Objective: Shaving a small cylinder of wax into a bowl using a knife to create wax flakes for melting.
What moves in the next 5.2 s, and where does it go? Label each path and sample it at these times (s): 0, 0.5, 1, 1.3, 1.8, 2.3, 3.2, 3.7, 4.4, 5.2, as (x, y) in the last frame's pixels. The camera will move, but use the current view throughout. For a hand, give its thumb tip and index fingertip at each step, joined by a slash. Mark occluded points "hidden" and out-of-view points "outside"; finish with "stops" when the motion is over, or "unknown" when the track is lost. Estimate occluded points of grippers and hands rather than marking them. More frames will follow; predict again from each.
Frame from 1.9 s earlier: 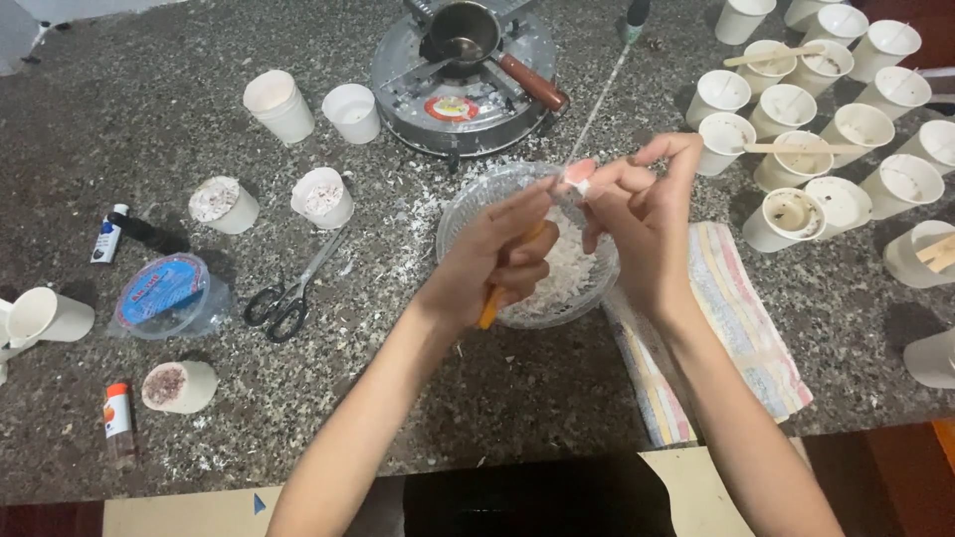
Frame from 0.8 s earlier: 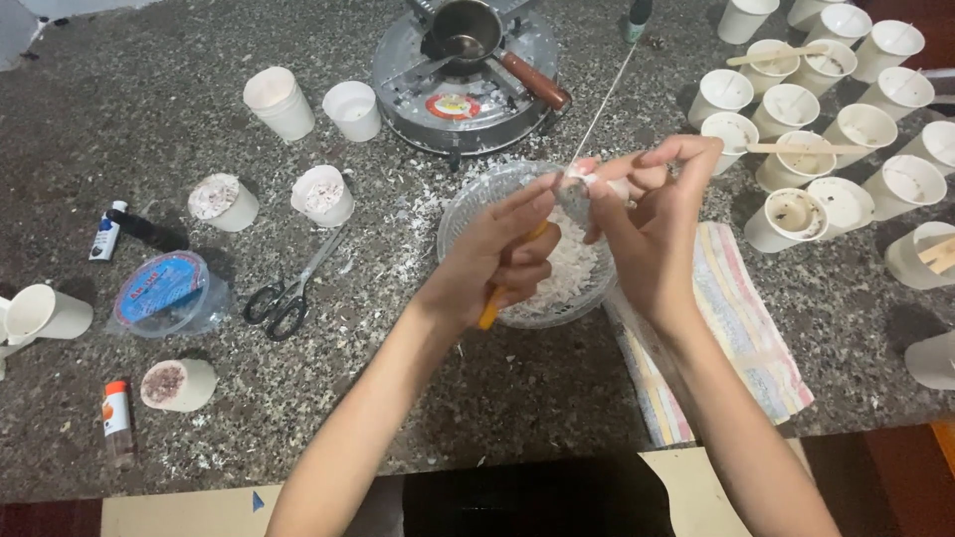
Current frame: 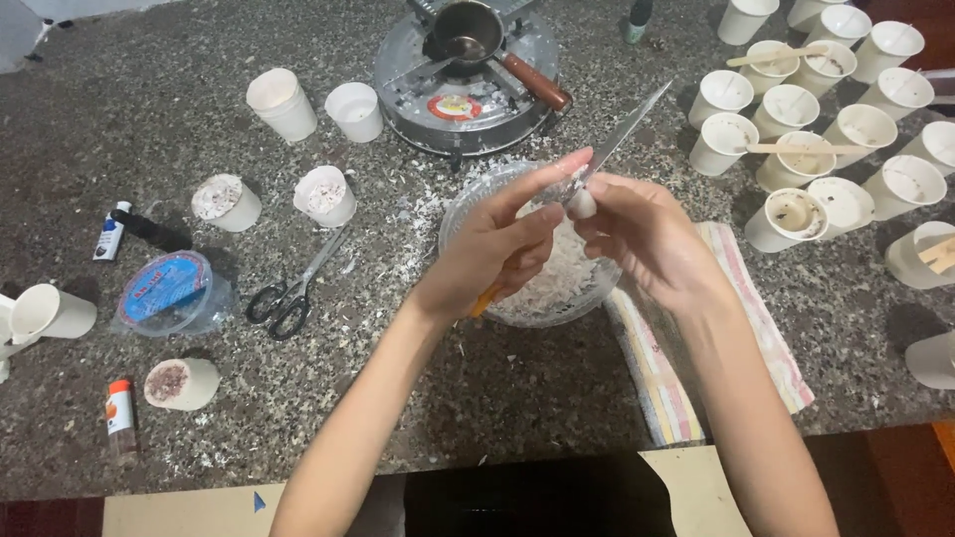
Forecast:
knife with orange handle: (571, 189) (568, 182) (579, 193) (576, 195) (568, 185) (576, 194) (559, 192) (577, 202) (588, 209) (592, 208)
small white wax cylinder with wick: (582, 203) (577, 199) (581, 199) (579, 198) (573, 189) (583, 181) (593, 181) (599, 169) stops
left hand: (557, 204)/(581, 161) (553, 204)/(572, 166) (564, 214)/(585, 168) (566, 209)/(588, 173) (552, 197)/(578, 163) (557, 213)/(576, 180) (543, 203)/(570, 173) (581, 209)/(605, 148) (580, 222)/(596, 158) (583, 226)/(597, 162)
right hand: (596, 190)/(566, 195) (582, 188)/(581, 190) (591, 191)/(586, 191) (585, 186)/(584, 186) (585, 184)/(582, 189) (591, 185)/(577, 206) (608, 170)/(600, 173) (612, 178)/(592, 169) (611, 190)/(575, 173) (610, 189)/(575, 164)

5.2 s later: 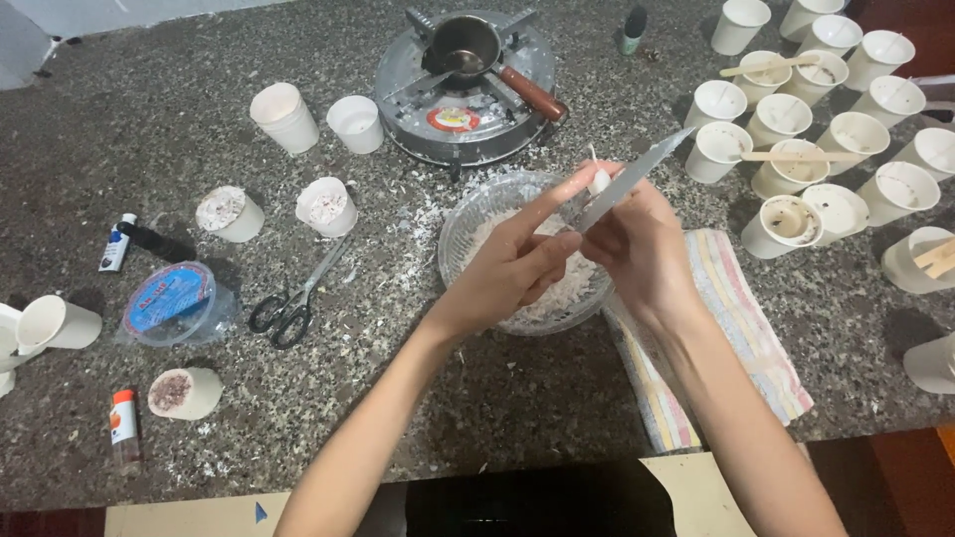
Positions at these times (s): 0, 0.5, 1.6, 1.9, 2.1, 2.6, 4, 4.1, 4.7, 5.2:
knife with orange handle: (588, 216) (590, 217) (590, 204) (576, 195) (563, 187) (595, 228) (596, 226) (587, 214) (588, 222) (591, 222)
small white wax cylinder with wick: (600, 182) (600, 185) (584, 192) (597, 178) (606, 183) (609, 195) (595, 205) (596, 204) (601, 193) (601, 186)
left hand: (579, 234)/(592, 172) (578, 234)/(594, 181) (573, 222)/(577, 186) (555, 211)/(582, 176) (544, 204)/(566, 155) (588, 240)/(607, 180) (594, 238)/(601, 192) (591, 228)/(599, 206) (588, 234)/(603, 169) (580, 239)/(591, 169)
right hand: (605, 198)/(571, 173) (606, 205)/(575, 169) (591, 199)/(553, 178) (608, 187)/(577, 158) (631, 172)/(578, 195) (611, 178)/(575, 207) (603, 190)/(568, 221) (596, 201)/(571, 229) (613, 189)/(582, 224) (614, 178)/(577, 216)

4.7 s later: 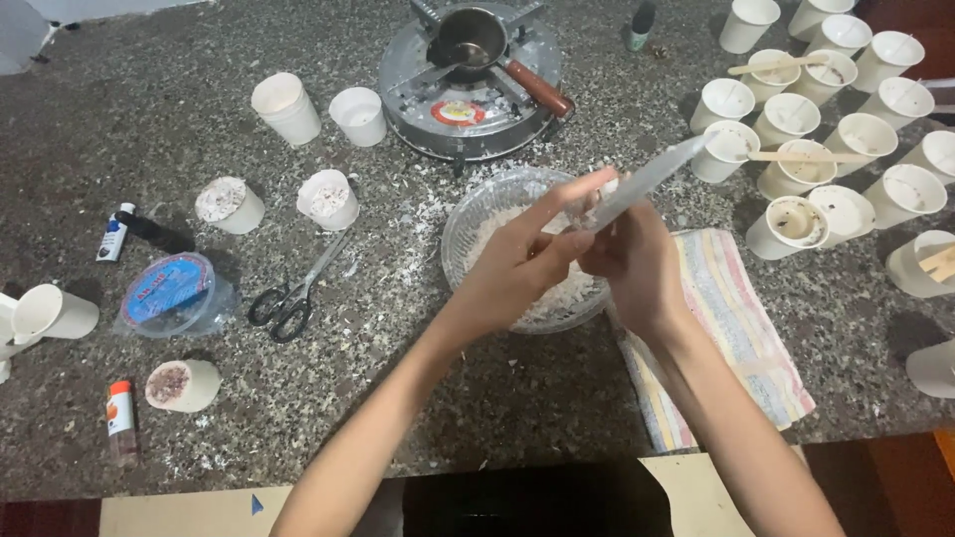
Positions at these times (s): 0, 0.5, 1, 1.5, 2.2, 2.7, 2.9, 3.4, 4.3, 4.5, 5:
knife with orange handle: (597, 218) (600, 218) (604, 220) (607, 224) (587, 201) (605, 225) (609, 225) (607, 224) (587, 201) (593, 212) (602, 224)
small white wax cylinder with wick: (609, 189) (609, 182) (606, 183) (611, 189) (581, 208) (612, 190) (614, 190) (608, 195) (582, 210) (600, 191) (608, 197)
left hand: (597, 230)/(613, 165) (588, 235)/(600, 164) (592, 235)/(602, 163) (592, 239)/(609, 170) (574, 214)/(585, 193) (591, 241)/(610, 173) (593, 241)/(610, 170) (592, 237)/(608, 181) (570, 216)/(583, 198) (582, 222)/(599, 188) (592, 234)/(607, 185)
right hand: (621, 185)/(589, 220) (623, 175)/(584, 212) (604, 181)/(579, 216) (629, 175)/(592, 216) (591, 204)/(575, 249) (623, 176)/(593, 224) (629, 174)/(596, 223) (623, 179)/(587, 219) (596, 202)/(577, 238) (598, 192)/(582, 230) (612, 178)/(582, 212)

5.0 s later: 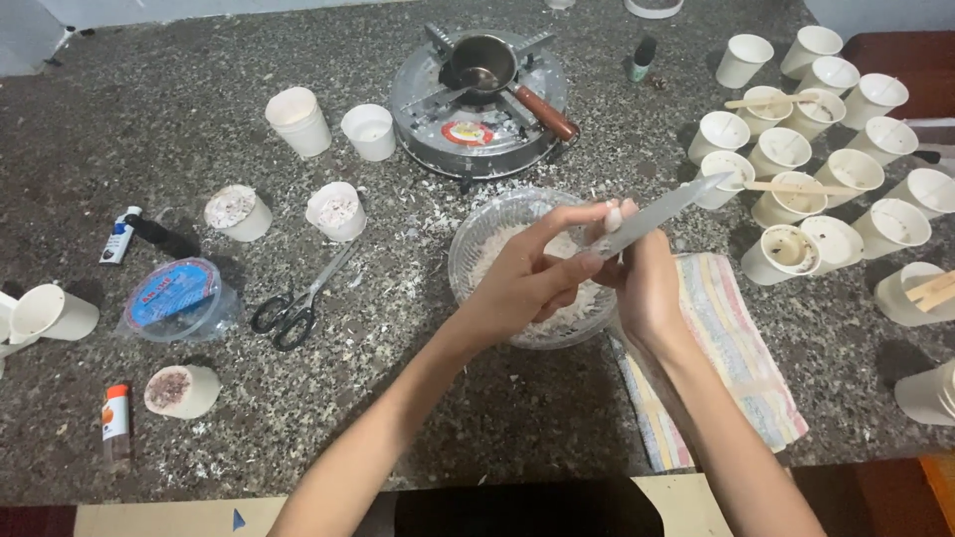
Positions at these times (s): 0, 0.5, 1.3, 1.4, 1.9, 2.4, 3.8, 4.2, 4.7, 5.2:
knife with orange handle: (609, 245) (606, 234) (600, 227) (601, 226) (613, 249) (614, 246) (610, 246) (600, 227) (602, 245) (594, 229)
left hand: (600, 254)/(614, 208) (592, 244)/(601, 222) (582, 238)/(603, 212) (587, 241)/(605, 210) (599, 261)/(613, 206) (600, 257)/(614, 191) (601, 256)/(617, 205) (588, 241)/(602, 212) (615, 280)/(619, 191) (593, 263)/(608, 186)
right hand: (617, 202)/(587, 233) (604, 239)/(585, 267) (611, 226)/(592, 251) (611, 223)/(589, 251) (616, 194)/(576, 217) (630, 189)/(595, 237) (625, 201)/(589, 232) (602, 230)/(592, 255) (619, 197)/(593, 230) (631, 195)/(599, 243)

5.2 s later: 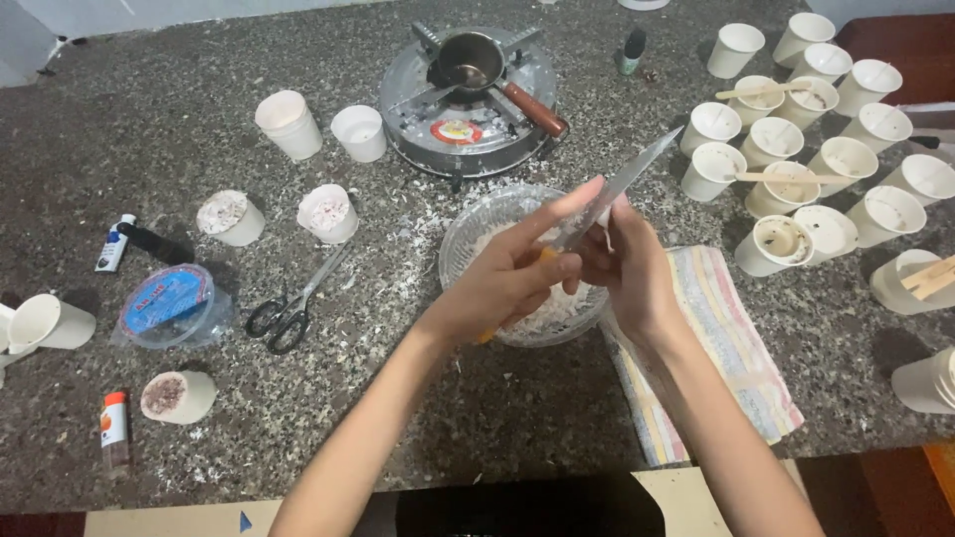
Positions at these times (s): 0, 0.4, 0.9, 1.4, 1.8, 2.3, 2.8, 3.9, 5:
knife with orange handle: (579, 225) (574, 216) (577, 215) (544, 206) (534, 195) (545, 200) (530, 185) (565, 212) (567, 213)
small white wax cylinder with wick: (603, 215) (605, 210) (607, 208) (602, 207) (592, 209) (590, 208) (569, 168) (566, 188) (570, 195)
left hand: (578, 259)/(593, 182) (568, 248)/(586, 191) (570, 245)/(588, 178) (539, 218)/(569, 209) (550, 213)/(561, 168) (528, 202)/(566, 207) (517, 202)/(541, 226) (551, 231)/(555, 175) (553, 238)/(563, 179)
right hand: (616, 190)/(587, 239) (621, 188)/(598, 236) (625, 189)/(602, 236) (621, 198)/(589, 232) (608, 202)/(574, 225) (604, 197)/(580, 232) (573, 146)/(560, 195) (565, 182)/(545, 213) (573, 196)/(557, 233)

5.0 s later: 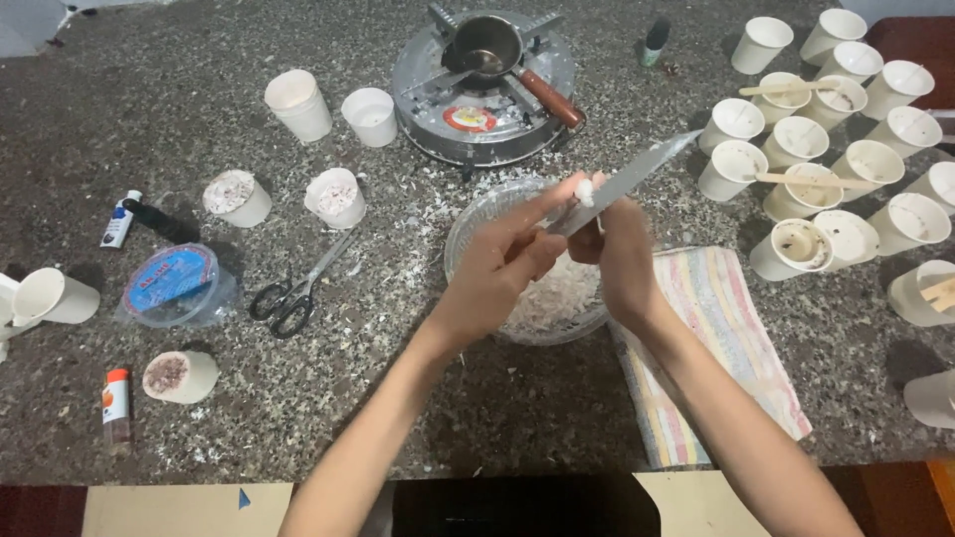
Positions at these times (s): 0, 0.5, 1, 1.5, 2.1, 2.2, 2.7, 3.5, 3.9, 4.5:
knife with orange handle: (582, 212) (582, 205) (580, 198) (594, 218) (593, 217) (593, 217) (588, 213) (581, 204) (563, 196) (567, 197)
left hand: (566, 237)/(580, 176) (556, 232)/(574, 181) (555, 228)/(574, 183) (571, 241)/(584, 177) (579, 237)/(590, 176) (571, 241)/(582, 186) (569, 235)/(584, 187) (562, 228)/(578, 197) (540, 225)/(566, 195) (544, 228)/(556, 200)
right hand: (588, 193)/(569, 231) (584, 206)/(570, 232) (594, 198)/(583, 229) (594, 201)/(576, 223) (594, 200)/(559, 216) (592, 205)/(560, 230) (594, 210)/(567, 238) (588, 216)/(570, 245) (590, 198)/(574, 229) (595, 181)/(577, 227)

